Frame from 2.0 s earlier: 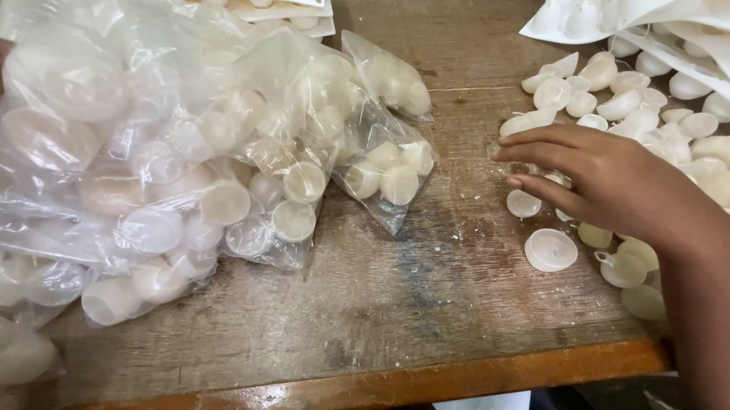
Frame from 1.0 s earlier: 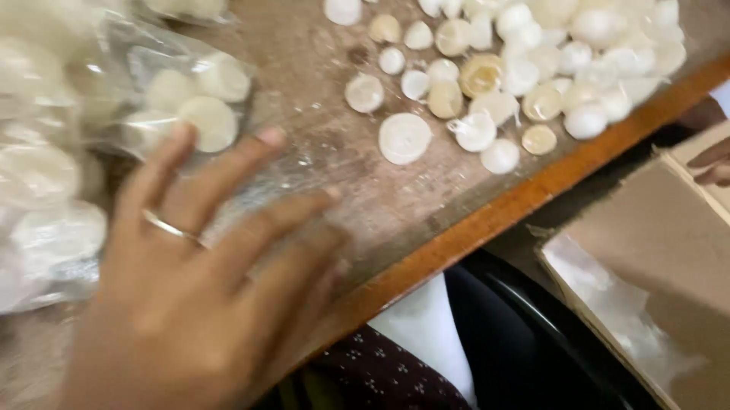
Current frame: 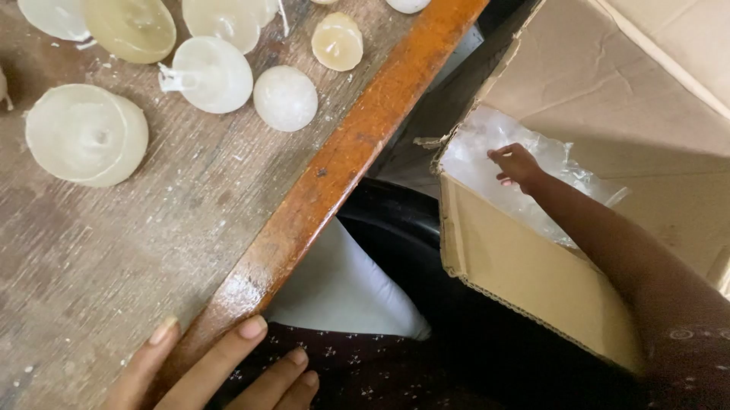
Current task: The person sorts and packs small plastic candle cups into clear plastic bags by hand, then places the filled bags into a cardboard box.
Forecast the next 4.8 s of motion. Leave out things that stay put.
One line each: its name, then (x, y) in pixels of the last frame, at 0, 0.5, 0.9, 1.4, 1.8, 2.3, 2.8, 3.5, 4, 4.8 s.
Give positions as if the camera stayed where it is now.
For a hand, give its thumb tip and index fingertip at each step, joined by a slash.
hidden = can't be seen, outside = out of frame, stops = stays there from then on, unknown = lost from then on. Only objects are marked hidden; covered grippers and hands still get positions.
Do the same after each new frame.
crumpled clear plastic bag: (530, 171) (535, 118) (413, 143) hidden outside outside (629, 74) hidden hidden hidden
left hand: (176, 322)/(226, 292) (272, 382)/(282, 352) outside unknown
right hand: (487, 154)/(498, 159) (561, 82)/(575, 60) unknown

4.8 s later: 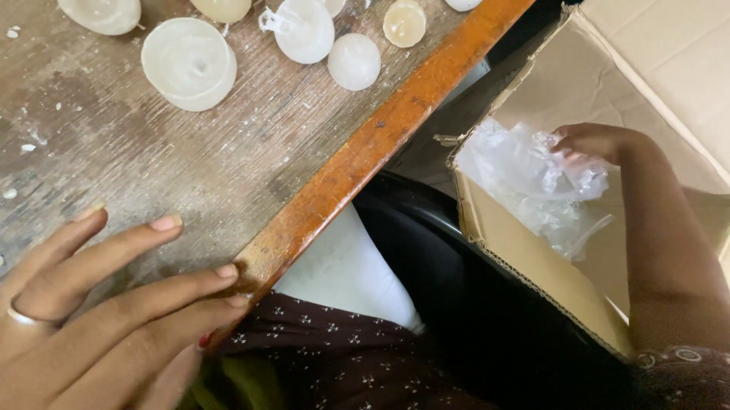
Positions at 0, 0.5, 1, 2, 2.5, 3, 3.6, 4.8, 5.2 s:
large clear plastic bag: (547, 165) (584, 116) outside outside outside outside outside outside outside
left hand: (214, 342)/(223, 310) (199, 342)/(211, 316) (164, 402)/(48, 228) outside outside outside unknown
right hand: (551, 145)/(552, 137) (622, 99)/(620, 96) outside (199, 326)/(149, 280) (93, 330)/(19, 320) (130, 256)/outside (55, 282)/(8, 188) outside outside

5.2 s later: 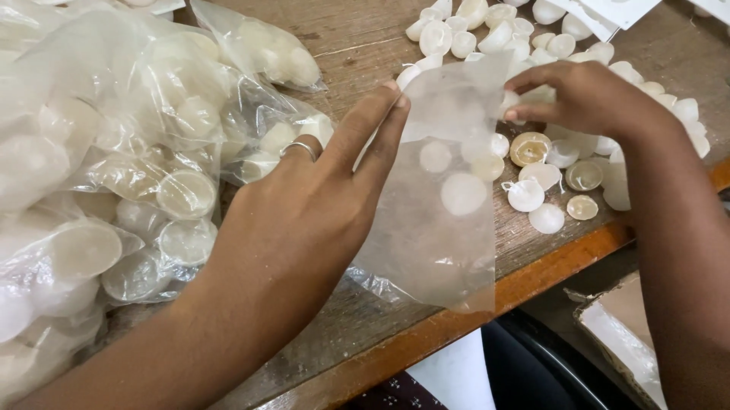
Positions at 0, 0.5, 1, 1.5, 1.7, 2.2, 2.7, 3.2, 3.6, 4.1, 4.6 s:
large clear plastic bag: (433, 194) (465, 202) (387, 173) (380, 195) (385, 193) (413, 194) (399, 189) (401, 188) (407, 211) (398, 191) (397, 192)
small cream candle cup: (508, 105) (452, 119) (345, 146) (336, 154) (335, 156) hidden hidden hidden hidden hidden hidden
translucent white candle cup: (435, 156) (435, 156) (435, 156) (472, 146) (509, 136) (436, 149) (372, 160) (368, 160) hidden hidden hidden
white candle cup with looped wick: (526, 195) (526, 195) (526, 195) (526, 195) (526, 195) (526, 195) (526, 195) (508, 185) (463, 183) (356, 179) (352, 185)
pale yellow candle cup: (487, 166) (487, 166) (487, 166) (487, 166) (487, 166) (487, 166) (487, 166) (487, 166) (487, 166) (487, 166) (483, 147)
left hand: (314, 196)/(388, 102) (337, 184)/(406, 72) (299, 148)/(332, 30) (288, 161)/(371, 55) (306, 167)/(352, 49) (321, 171)/(365, 54) (325, 184)/(381, 55) (319, 183)/(389, 64) (322, 173)/(384, 67) (326, 183)/(377, 64) (329, 180)/(384, 67)
right hand: (515, 115)/(516, 83) (448, 174)/(427, 123) (496, 67)/(486, 63) (443, 154)/(433, 122) (520, 153)/(483, 107) (385, 161)/(367, 136) (547, 191)/(524, 164) (518, 212)/(497, 176) (381, 185)/(370, 156) (504, 184)/(489, 155) (492, 184)/(481, 137)

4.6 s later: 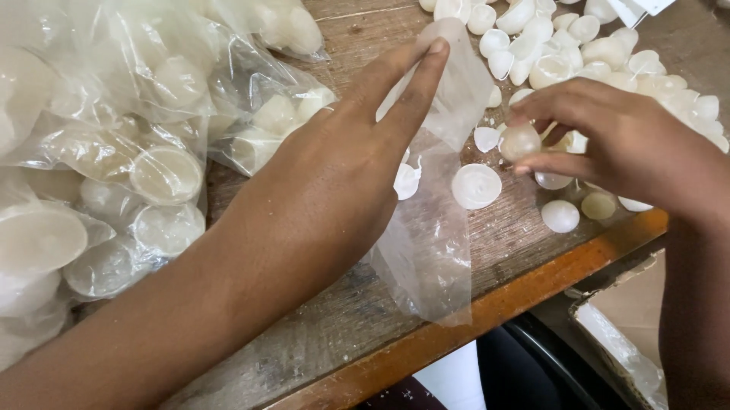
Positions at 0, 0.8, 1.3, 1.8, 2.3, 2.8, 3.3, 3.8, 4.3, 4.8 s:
large clear plastic bag: (433, 188) (414, 225) (476, 210) (454, 203) (471, 190) (498, 203) (463, 300) (436, 50) (482, 66) (456, 102)
small cream candle cup: hidden (376, 157) (428, 138) (410, 139) hidden hidden hidden hidden hidden hidden
translucent white candle cup: hidden (397, 156) (444, 159) (428, 156) hidden hidden hidden hidden hidden hidden
white candle cup with looped wick: (405, 181) (409, 197) (461, 247) (478, 266) (470, 210) (493, 204) hidden hidden hidden hidden
pale yellow candle cup: (519, 142) (473, 181) (446, 205) (410, 239) (428, 201) (418, 203) (410, 205) hidden hidden hidden
left hand: (355, 170)/(434, 43) (354, 208)/(375, 190) (354, 287)/(341, 196) (403, 280)/(411, 262) (375, 188)/(405, 162) (424, 225)/(406, 203) (391, 319)/(413, 285) (377, 51)/(385, 43) (389, 66)/(403, 96) (356, 76)/(385, 130)
right hand: (523, 182)/(513, 131) (458, 243)/(425, 215) (511, 195)/(500, 154) (533, 297)/(515, 277) (565, 183)/(581, 174) (579, 178)/(577, 152) (523, 275)/(509, 259) (498, 42)/outside (534, 40)/outside (489, 132)/(487, 87)

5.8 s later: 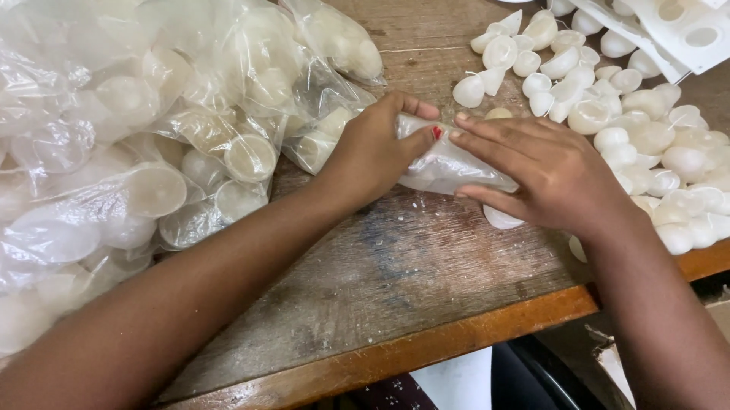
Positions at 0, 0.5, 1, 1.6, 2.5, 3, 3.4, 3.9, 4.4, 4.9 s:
large clear plastic bag: (451, 163) (476, 176) (468, 163) (306, 85) hidden hidden hidden hidden hidden hidden
left hand: (436, 133)/(430, 114) (454, 180)/(438, 171) (442, 144)/(436, 153) (287, 67)/(289, 15) unknown
right hand: (459, 191)/(461, 148) (471, 188)/(469, 165) (495, 164)/(475, 149) (491, 164)/(492, 113) unknown

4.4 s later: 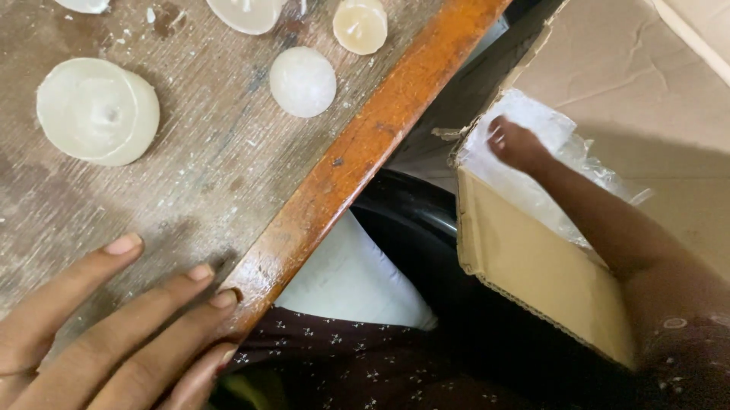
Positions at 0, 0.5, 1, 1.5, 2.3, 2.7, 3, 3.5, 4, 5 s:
small clear zip bag: hidden hidden (513, 154) (531, 122) outside hidden outside hidden hidden hidden
left hand: (233, 352)/(224, 316) (217, 353)/(208, 305) (201, 352)/(199, 309) (201, 355)/(204, 311) unknown
right hand: (488, 147)/(494, 136) (467, 177)/(465, 157) (497, 129)/(493, 122) (556, 76)/(558, 69) outside unknown

